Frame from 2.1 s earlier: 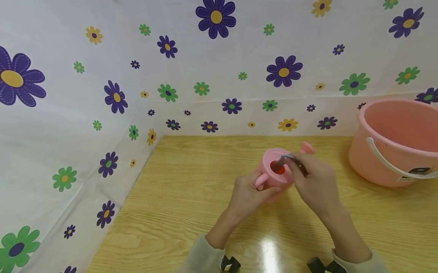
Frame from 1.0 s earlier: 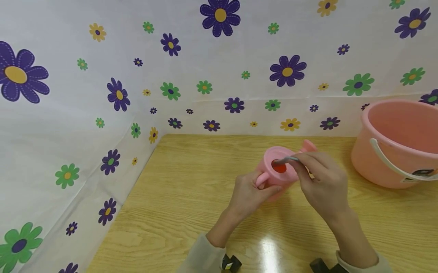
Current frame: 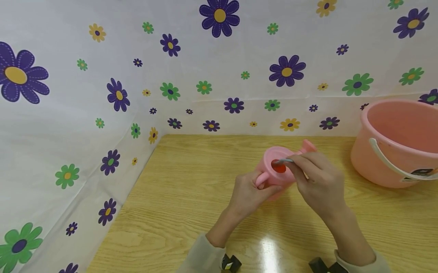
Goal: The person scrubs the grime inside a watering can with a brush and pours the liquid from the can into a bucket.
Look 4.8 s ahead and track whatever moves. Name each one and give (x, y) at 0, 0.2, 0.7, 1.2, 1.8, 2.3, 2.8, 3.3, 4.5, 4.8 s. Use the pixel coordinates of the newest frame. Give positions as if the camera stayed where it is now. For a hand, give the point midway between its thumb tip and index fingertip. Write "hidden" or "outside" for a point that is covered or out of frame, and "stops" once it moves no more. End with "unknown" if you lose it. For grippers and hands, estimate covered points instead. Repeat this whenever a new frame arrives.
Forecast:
blue scrubbing brush with white bristles: (280, 162) (281, 162) (281, 161) (281, 162) (280, 166) (281, 163) (280, 163) (280, 165) (283, 169) (282, 170)

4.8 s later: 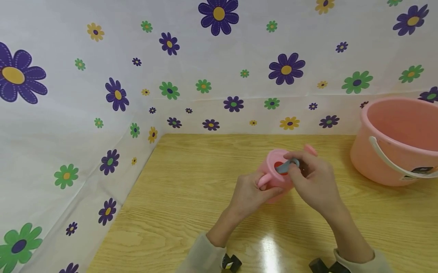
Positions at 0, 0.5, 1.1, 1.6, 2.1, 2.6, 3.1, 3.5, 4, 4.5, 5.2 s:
small pink watering can: (277, 174) (277, 173) (277, 172) (278, 173) (276, 175) (275, 176) (272, 171) (275, 170) (275, 170) (273, 170) (271, 166)
blue scrubbing brush with white bristles: (283, 168) (284, 166) (287, 164) (284, 166) (282, 169) (281, 170) (285, 161) (294, 156) (299, 155) (302, 156) (304, 151)
left hand: (269, 181) (269, 179) (269, 180) (268, 181) (266, 180) (267, 181) (263, 178) (265, 178) (265, 179) (263, 180) (262, 172)
right hand: (278, 160) (285, 150) (292, 145) (286, 149) (279, 155) (284, 156) (287, 148) (300, 141) (308, 138) (313, 138) (319, 139)

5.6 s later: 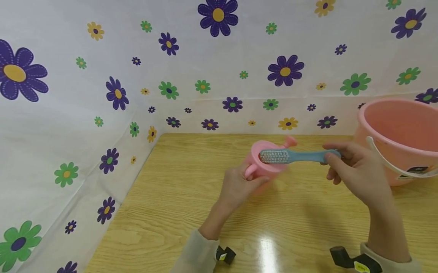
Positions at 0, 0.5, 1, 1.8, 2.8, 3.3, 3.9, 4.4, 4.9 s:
small pink watering can: (264, 165) (258, 162) (253, 160) (248, 156) (245, 154) (243, 154) (244, 156) (245, 156) (253, 147)
blue scrubbing brush with white bristles: (298, 156) (289, 160) (310, 136) (314, 144) (308, 166) (306, 166) (305, 166) (304, 166) (310, 172)
left hand: (257, 169) (251, 164) (246, 165) (243, 160) (240, 159) (238, 159) (239, 161) (240, 161) (242, 155)
right hand: (310, 151) (297, 168) (303, 157) (299, 161) (298, 176) (297, 177) (298, 177) (298, 175) (327, 157)

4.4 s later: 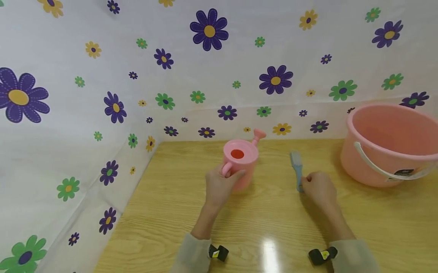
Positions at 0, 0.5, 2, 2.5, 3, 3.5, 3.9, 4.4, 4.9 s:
small pink watering can: (240, 163) (247, 154) (305, 131) (316, 123) (322, 117) (326, 114) (327, 115) (336, 117) (338, 116)
pink bucket with white handle: (390, 145) (390, 145) (381, 152) (373, 155) (373, 155) (374, 156) (374, 156) (376, 159) hidden
left hand: (235, 168) (236, 162) (291, 141) (306, 137) (316, 136) (318, 131) (321, 132) (324, 136) (324, 135)
right hand: (292, 180) (317, 162) (416, 132) (405, 129) unknown

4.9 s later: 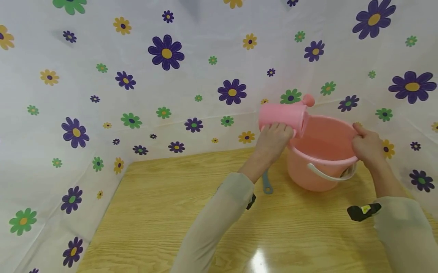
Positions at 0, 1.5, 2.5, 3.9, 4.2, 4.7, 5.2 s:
small pink watering can: (283, 119) (293, 116) (298, 108) (307, 100) (310, 102) (310, 108) (308, 112)
left hand: (275, 136) (279, 135) (283, 125) (288, 118) (289, 118) (289, 121) (286, 124)

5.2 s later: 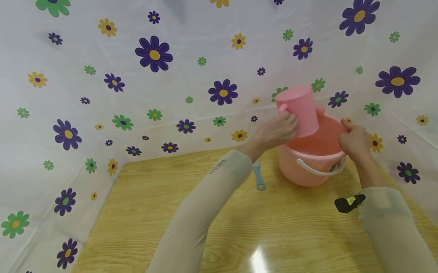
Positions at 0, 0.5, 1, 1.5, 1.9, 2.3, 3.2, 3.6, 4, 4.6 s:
small pink watering can: (298, 111) (304, 111) (308, 114) (301, 113) (301, 112) (296, 114) (270, 120) (257, 125) (253, 132) (248, 136)
left hand: (277, 123) (282, 122) (282, 124) (280, 126) (280, 127) (277, 131) (262, 135) (255, 138) (251, 145) (244, 149)

